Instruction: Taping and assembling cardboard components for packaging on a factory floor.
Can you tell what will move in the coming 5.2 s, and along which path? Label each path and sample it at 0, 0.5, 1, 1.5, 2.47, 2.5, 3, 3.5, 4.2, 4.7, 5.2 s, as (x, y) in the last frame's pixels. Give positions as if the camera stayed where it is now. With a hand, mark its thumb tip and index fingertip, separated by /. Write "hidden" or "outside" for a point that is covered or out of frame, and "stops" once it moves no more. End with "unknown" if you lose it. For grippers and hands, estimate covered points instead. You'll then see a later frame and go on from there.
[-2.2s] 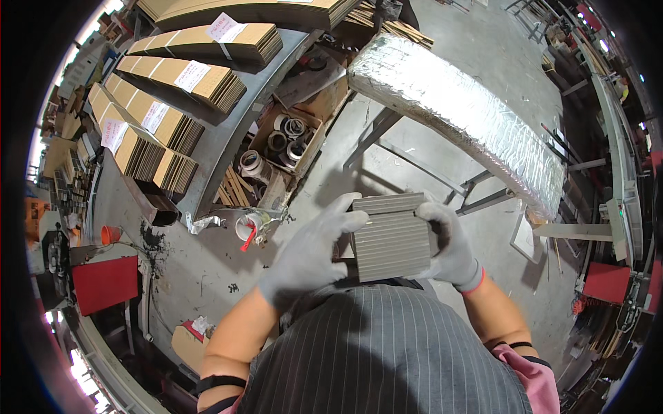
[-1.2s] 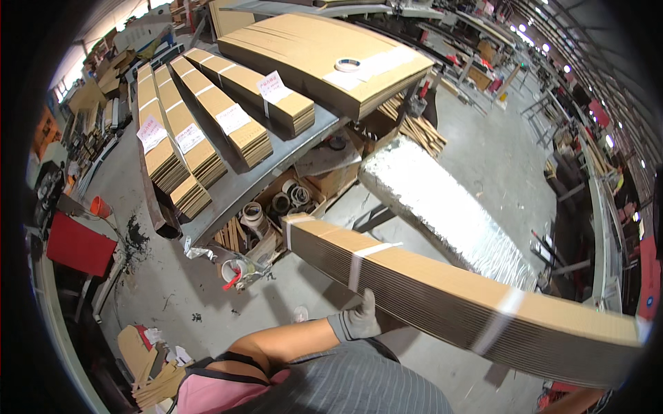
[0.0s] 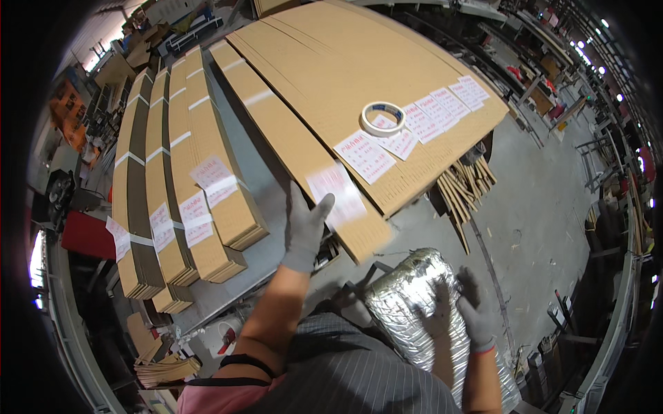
taped bundle of cardboard strips: (290, 145) (285, 125) stops
bundle of cardboard strips: hidden hidden (336, 107) (383, 176) (386, 186) (388, 188) (374, 180) (374, 180) (382, 199) (359, 171) (345, 162)
roll of white tape: (382, 118) (382, 118) (406, 151) (442, 269) (388, 263) (390, 264) (461, 226) (495, 227) (461, 224) (457, 218) (468, 232)
white paper label with red print: (365, 156) (365, 156) (373, 169) (426, 216) (418, 223) (418, 222) (428, 258) (428, 258) (444, 267) (441, 260) (439, 259)
left hand: (325, 190)/(305, 172) (361, 105)/(347, 97) (394, 142)/(393, 137) (428, 253)/(423, 245) (401, 274)/(400, 252) (393, 277)/(389, 258) (439, 248)/(438, 225) (450, 275)/(474, 263) (436, 253)/(449, 248) (435, 229)/(430, 229) (427, 229)/(423, 229)
right hand: (460, 306)/(466, 271) (474, 270)/(470, 242) (395, 198)/(402, 189) (493, 257)/(484, 236) (419, 265)/(420, 217) (419, 264)/(418, 219) (465, 224)/(476, 222) (487, 240)/(495, 239) (456, 248)/(458, 244) (453, 234)/(457, 233) (471, 245)/(471, 245)

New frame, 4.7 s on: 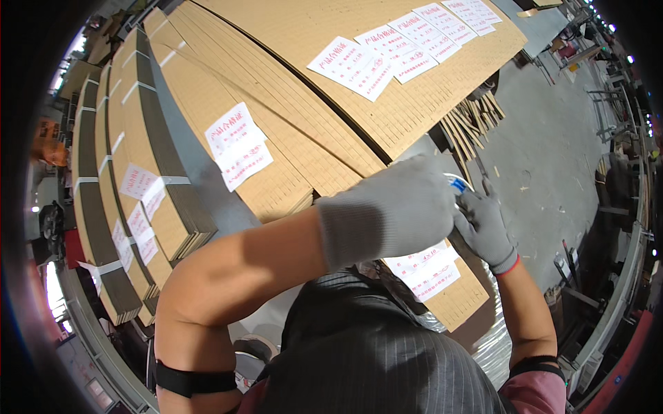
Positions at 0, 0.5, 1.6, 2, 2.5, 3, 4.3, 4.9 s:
bundle of cardboard strips: (306, 140) (287, 129) (324, 135) (307, 125) (304, 122) (304, 122) (365, 178) (345, 162)
roll of white tape: (456, 189) (470, 207) (515, 226) (492, 176) (470, 167) (504, 171) (361, 235) (465, 179)
white paper label with red print: (425, 269) (423, 263) (485, 354) (482, 338) (480, 338) stops
white paper label with red print: (349, 66) (349, 66) hidden hidden (441, 176) (379, 86) (358, 82) (358, 82)
left hand: (421, 216)/(414, 215) (409, 215)/(404, 213) (416, 195)/(433, 156) (411, 180)/(434, 141) (414, 191)/(434, 146) (360, 74)/(358, 43) (361, 256)/(356, 240) (420, 245)/(427, 215)
right hand: (450, 211)/(456, 208) (473, 225)/(473, 222) (510, 235)/(500, 224) (490, 189)/(485, 167) (464, 171)/(464, 176) (500, 189)/(499, 161) (387, 253)/(382, 208) (452, 218)/(454, 207)

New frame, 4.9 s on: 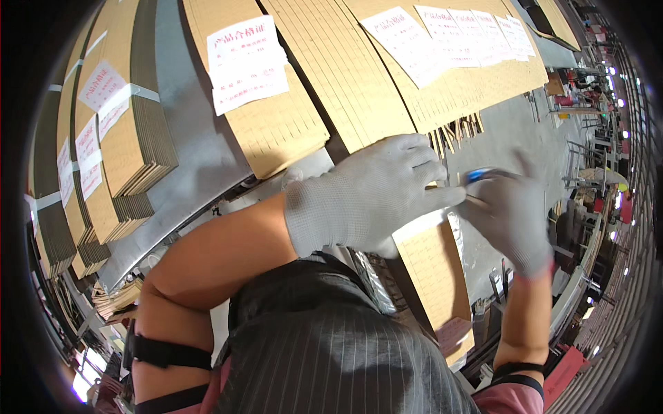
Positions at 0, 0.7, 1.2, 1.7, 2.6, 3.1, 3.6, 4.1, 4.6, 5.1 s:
bundle of cardboard strips: (373, 119) (389, 187) (412, 226) (412, 226) (412, 226) (412, 226) (412, 226) (433, 280) (404, 364) (369, 405)
roll of white tape: (482, 181) (475, 181) (438, 207) (388, 240) (435, 285) (358, 213) (481, 214) (523, 139) (469, 38) (469, 38)
white paper label with red print: (453, 334) (452, 379) hidden hidden hidden hidden hidden hidden hidden hidden
left hand: (429, 232)/(442, 202) (442, 308)/(440, 297) (349, 211)/(352, 206) (386, 226)/(378, 205) (347, 308)/(332, 309) (371, 223)/(374, 204) (461, 233)/(451, 202) (406, 284)/(450, 249) (328, 341)/(365, 342) outside
right hand: (459, 213)/(461, 203) (469, 210)/(465, 203) (422, 172)/(416, 164) (401, 207)/(411, 183) (467, 269)/(469, 251) (417, 216)/(424, 167) (484, 208)/(462, 180) (497, 142)/(519, 139) (431, 390)/(440, 366) (290, 390)/(321, 361)

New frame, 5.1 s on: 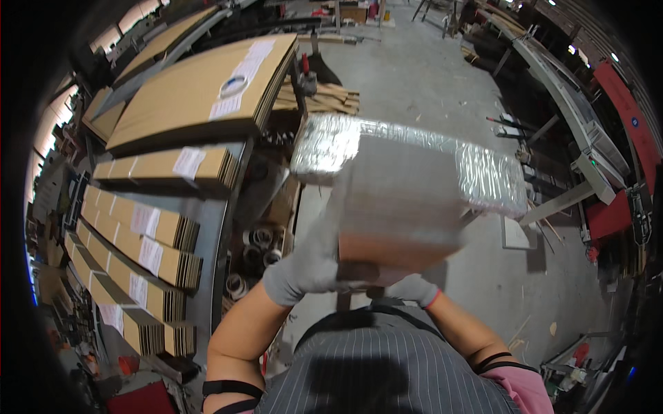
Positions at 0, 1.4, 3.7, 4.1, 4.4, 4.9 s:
bundle of cardboard strips: (399, 207) (399, 334) (354, 151) (224, 153) (161, 147) (161, 142)
white paper label with red print: hidden hidden (576, 210) (364, 151) (183, 144) (180, 135)
left hand: (375, 278)/(370, 200) (367, 365)/(377, 349) (292, 155)/(319, 136) (215, 152)/(206, 167) (199, 146)/(191, 155) (217, 92)/(209, 96)
right hand: (368, 288)/(364, 247) (411, 362)/(416, 344) (598, 219)/(591, 208) (445, 173)/(434, 169) (360, 127)/(354, 113) (326, 108)/(318, 93)

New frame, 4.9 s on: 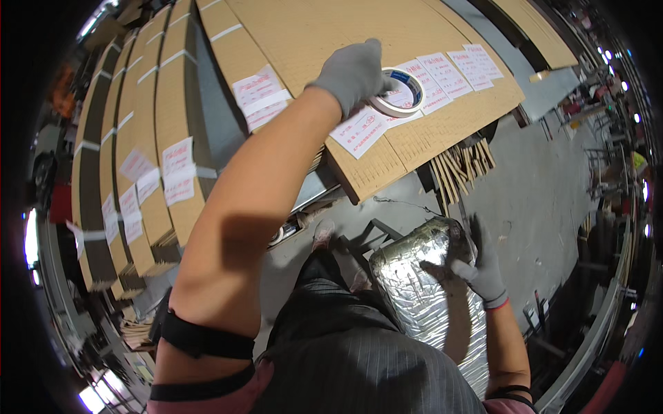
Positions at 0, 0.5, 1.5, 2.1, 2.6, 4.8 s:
bundle of cardboard strips: hidden (325, 92) (371, 170) stops
roll of white tape: (397, 92) (372, 207) (467, 253) (502, 201) (455, 176) (358, 262)
white paper label with red print: (359, 130) (380, 136) (415, 235) (430, 202) (436, 188) (407, 227)
left hand: (384, 80)/(369, 70) (361, 186)/(357, 175) (380, 278)/(378, 270) (434, 246)/(455, 217) (409, 216)/(418, 203) (342, 283)/(321, 268)
right hand: (450, 265)/(470, 222) (396, 227)/(402, 201) (474, 293)/(477, 269) (500, 197)/(493, 203) (459, 178)/(446, 173) (389, 257)/(411, 206)

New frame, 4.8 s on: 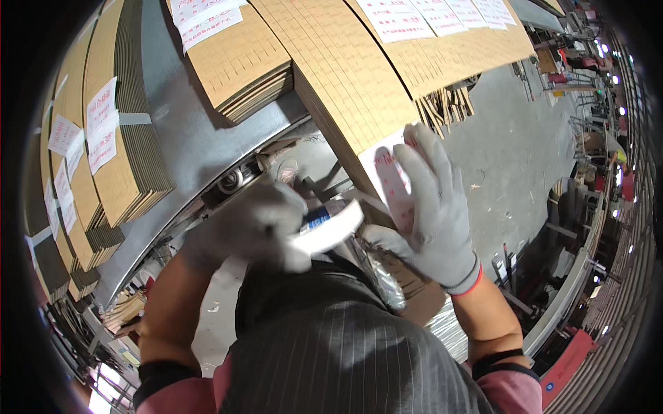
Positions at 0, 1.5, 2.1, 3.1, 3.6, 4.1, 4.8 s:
bundle of cardboard strips: (352, 98) (365, 120) (366, 126) (372, 138) (377, 144) stops
roll of white tape: (326, 226) (324, 200) (366, 249) (347, 188) (307, 261) (490, 174) (485, 187)
white paper label with red print: (392, 176) hidden hidden hidden hidden (468, 334) (468, 334)
left hand: (308, 260)/(277, 239) (310, 224)/(292, 208) (371, 306)/(355, 260) (365, 198)/(360, 169) (274, 289)/(291, 269) (463, 211)/(443, 173) (445, 272)/(427, 257)
right hand: (372, 219)/(404, 148) (377, 214)/(391, 161) (379, 250)/(402, 215) (379, 212)/(402, 145) (360, 249)/(430, 143) (498, 171)/(480, 149) (498, 233)/(483, 218)

